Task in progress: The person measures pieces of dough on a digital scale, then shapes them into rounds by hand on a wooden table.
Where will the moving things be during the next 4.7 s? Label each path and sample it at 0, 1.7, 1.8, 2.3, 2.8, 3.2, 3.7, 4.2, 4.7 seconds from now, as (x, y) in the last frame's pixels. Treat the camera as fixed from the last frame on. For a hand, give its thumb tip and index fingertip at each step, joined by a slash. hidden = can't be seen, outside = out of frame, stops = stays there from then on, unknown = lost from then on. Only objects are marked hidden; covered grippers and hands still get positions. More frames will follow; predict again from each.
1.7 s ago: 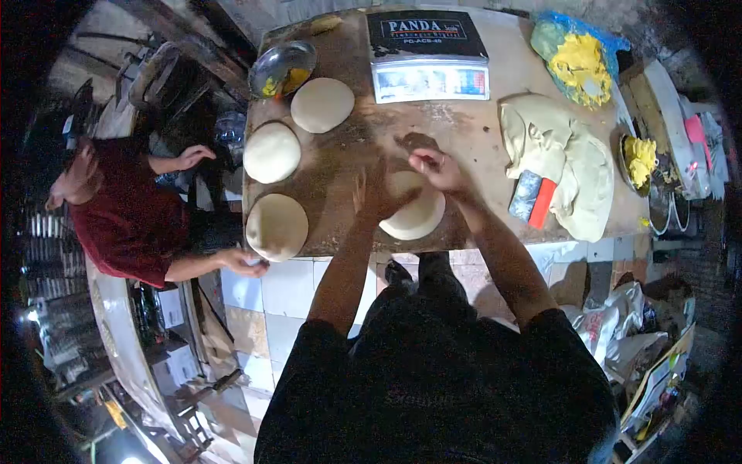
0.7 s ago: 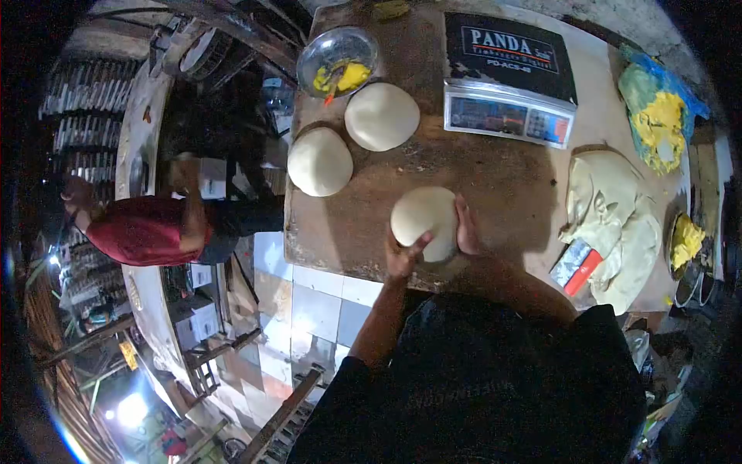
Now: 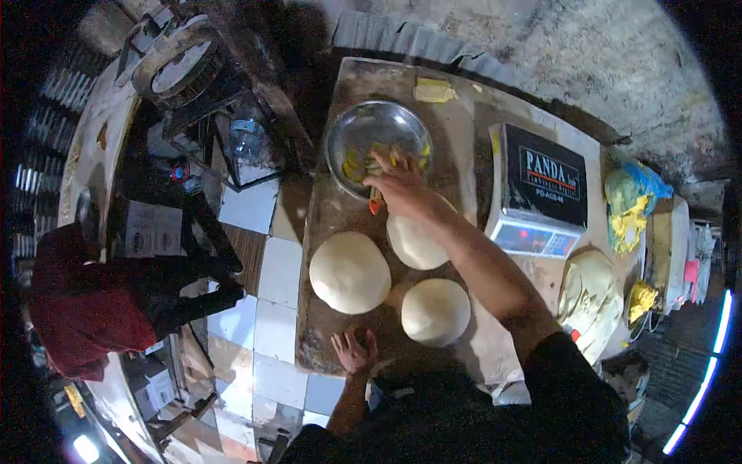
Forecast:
pastry brush with orange-tipped handle: (376, 195) (560, 169) (543, 179) (472, 149) (418, 178) stops
left hand: (368, 334)/(353, 329) (371, 334)/(355, 328) (368, 335)/(351, 328) (369, 334)/(353, 327) (373, 332)/(358, 327) (395, 351)/(389, 348) (455, 366)/(448, 358) (448, 363)/(438, 362) (606, 272)/(622, 231)
right hand: (391, 194)/(370, 183) (559, 168)/(558, 166) (545, 182)/(548, 180) (476, 158)/(479, 152) (572, 321)/(553, 300) unknown

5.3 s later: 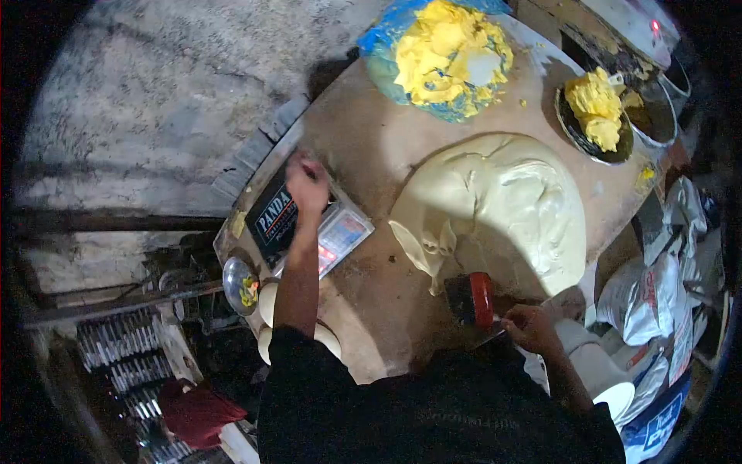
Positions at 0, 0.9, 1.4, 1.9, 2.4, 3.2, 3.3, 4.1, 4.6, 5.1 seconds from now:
metal dough scraper with red handle: (471, 299) (413, 283) (400, 264) (434, 280) (421, 292) (487, 336) (503, 327) (413, 323) (337, 306) (332, 311)
cut lump of dough: hidden (421, 282) (401, 315) (418, 288) (318, 319) (280, 211) (280, 211) (280, 211) (280, 211) (266, 211)
left hand: (318, 168)/(306, 152) (412, 345)/(411, 325) (364, 375)/(353, 351) (428, 311)/(407, 279) (295, 341)/(267, 328) (361, 273)/(355, 260) (435, 290)/(429, 275) (340, 302)/(338, 297) (231, 262)/(225, 259) (281, 253)/(265, 241)
right hand: (507, 324)/(509, 319) (429, 301)/(420, 286) (413, 276)/(410, 259) (446, 293)/(445, 279) (435, 307)/(432, 285) (495, 342)/(504, 331) (509, 339)/(518, 326) (427, 318)/(431, 304) (362, 294)/(356, 276) (237, 223)/(240, 194)

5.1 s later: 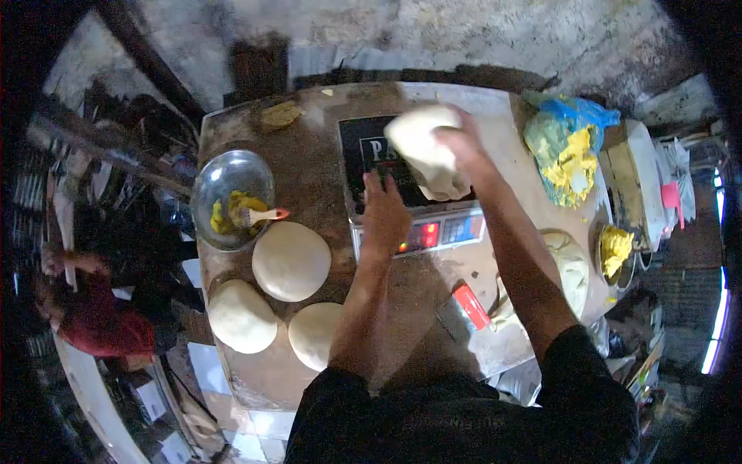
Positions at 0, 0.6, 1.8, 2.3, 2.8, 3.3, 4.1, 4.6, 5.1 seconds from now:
metal dough scraper with red handle: (463, 311) hidden (557, 402) (590, 341) (547, 320) (562, 301) (517, 315) (553, 361) (564, 354)
cut lump of dough: (431, 148) (441, 366) (421, 283) stops
cut lump of dough: hidden hidden hidden hidden (503, 350) (508, 301) (498, 343) (447, 157) (430, 154)
left hand: (394, 204)/(385, 175) (468, 414)/(449, 386) (484, 307)/(481, 269) (563, 336)/(569, 327) (494, 390)/(493, 370) (526, 330)/(532, 308) (507, 365)/(520, 344) (465, 176)/(471, 141) (519, 292)/(512, 281)
right hand: (433, 134)/(436, 106) (466, 381)/(453, 353) (558, 399)/(566, 400) (584, 352)/(597, 343) (551, 337)/(558, 319) (565, 322)/(570, 303) (521, 321)/(517, 312) (549, 363)/(563, 355) (561, 358)/(572, 352)

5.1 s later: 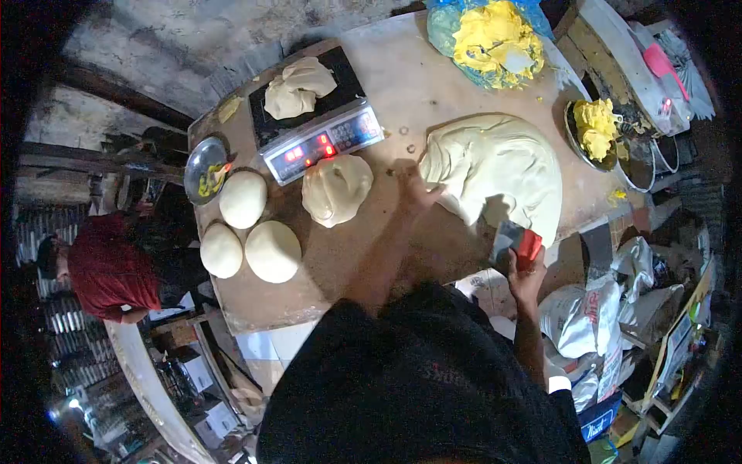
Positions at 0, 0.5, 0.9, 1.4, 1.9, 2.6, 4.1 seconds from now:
metal dough scraper with red handle: (517, 246) (447, 203) (403, 159) (444, 197) (500, 227) (324, 125) (445, 240)
left hand: (440, 178)/(427, 169) (418, 220)/(407, 212) (369, 149)/(369, 144) (358, 171)/(352, 167) (425, 223)/(417, 218) (271, 108)/(268, 113) (288, 194)/(279, 189)
right hand: (514, 252)/(530, 242) (453, 215)/(462, 197) (410, 171)/(414, 156) (445, 202)/(453, 191) (497, 235)/(507, 225) (330, 137)/(340, 117) (445, 210)/(459, 196)

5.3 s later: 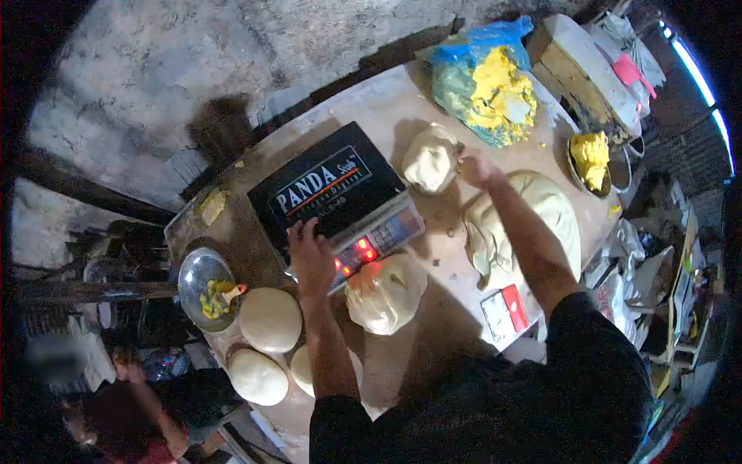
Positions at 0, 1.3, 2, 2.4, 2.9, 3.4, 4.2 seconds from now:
metal dough scraper with red handle: (504, 313) (522, 303) (531, 321) (553, 295) (567, 290) (562, 295) (527, 307)
cut lump of dough: hidden (484, 307) (479, 312) (489, 322) (343, 188) (325, 186) (325, 186)
left hand: (322, 238)/(311, 222) (498, 363)/(490, 345) (509, 332)/(479, 314) (518, 346)/(506, 321) (368, 209)/(349, 172) (420, 249)/(413, 236) (486, 307)/(476, 303)
right hand: (452, 160)/(444, 152) (534, 315)/(536, 303) (542, 326)/(542, 310) (559, 303)/(567, 286) (567, 294)/(583, 279) (560, 301)/(575, 284) (533, 311)/(540, 297)

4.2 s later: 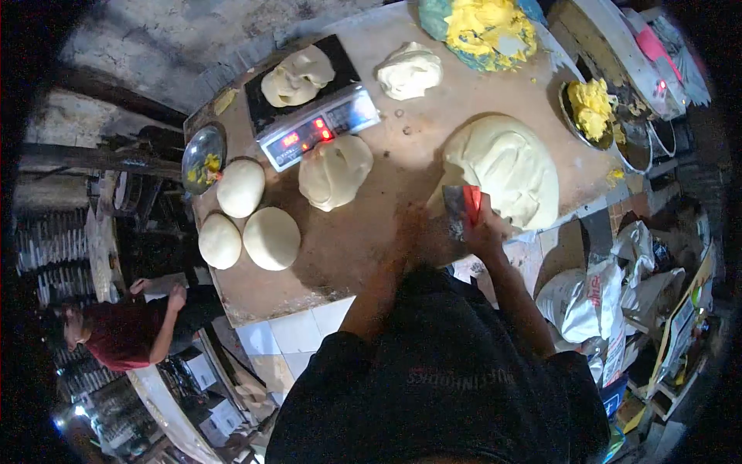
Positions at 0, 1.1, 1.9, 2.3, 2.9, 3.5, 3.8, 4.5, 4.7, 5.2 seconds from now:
metal dough scraper with red handle: (463, 208) (424, 169) (458, 212) (439, 195) (449, 204) (449, 204) (449, 204) (448, 198) (481, 236) (497, 175)
cut lump of dough: (298, 77) (298, 77) (298, 77) (298, 77) (321, 57) (299, 234) (214, 302) (240, 292) stops
left hand: (426, 207)/(418, 200) (297, 76)/(290, 69) (425, 215)/(423, 205) (299, 149)/(290, 146) (286, 109)/(278, 97) (246, 257)/(261, 237) (201, 309)/(194, 305) (229, 245)/(217, 239) (392, 185)/(382, 163) (471, 200)/(474, 186)
right hand: (469, 216)/(479, 200) (427, 181)/(437, 158) (460, 220)/(471, 205) (435, 177)/(441, 164) (304, 40)/(300, 37) (304, 228)/(290, 201) (268, 244)/(241, 221) (432, 216)/(455, 211) (483, 255)/(492, 247) (503, 188)/(510, 171)

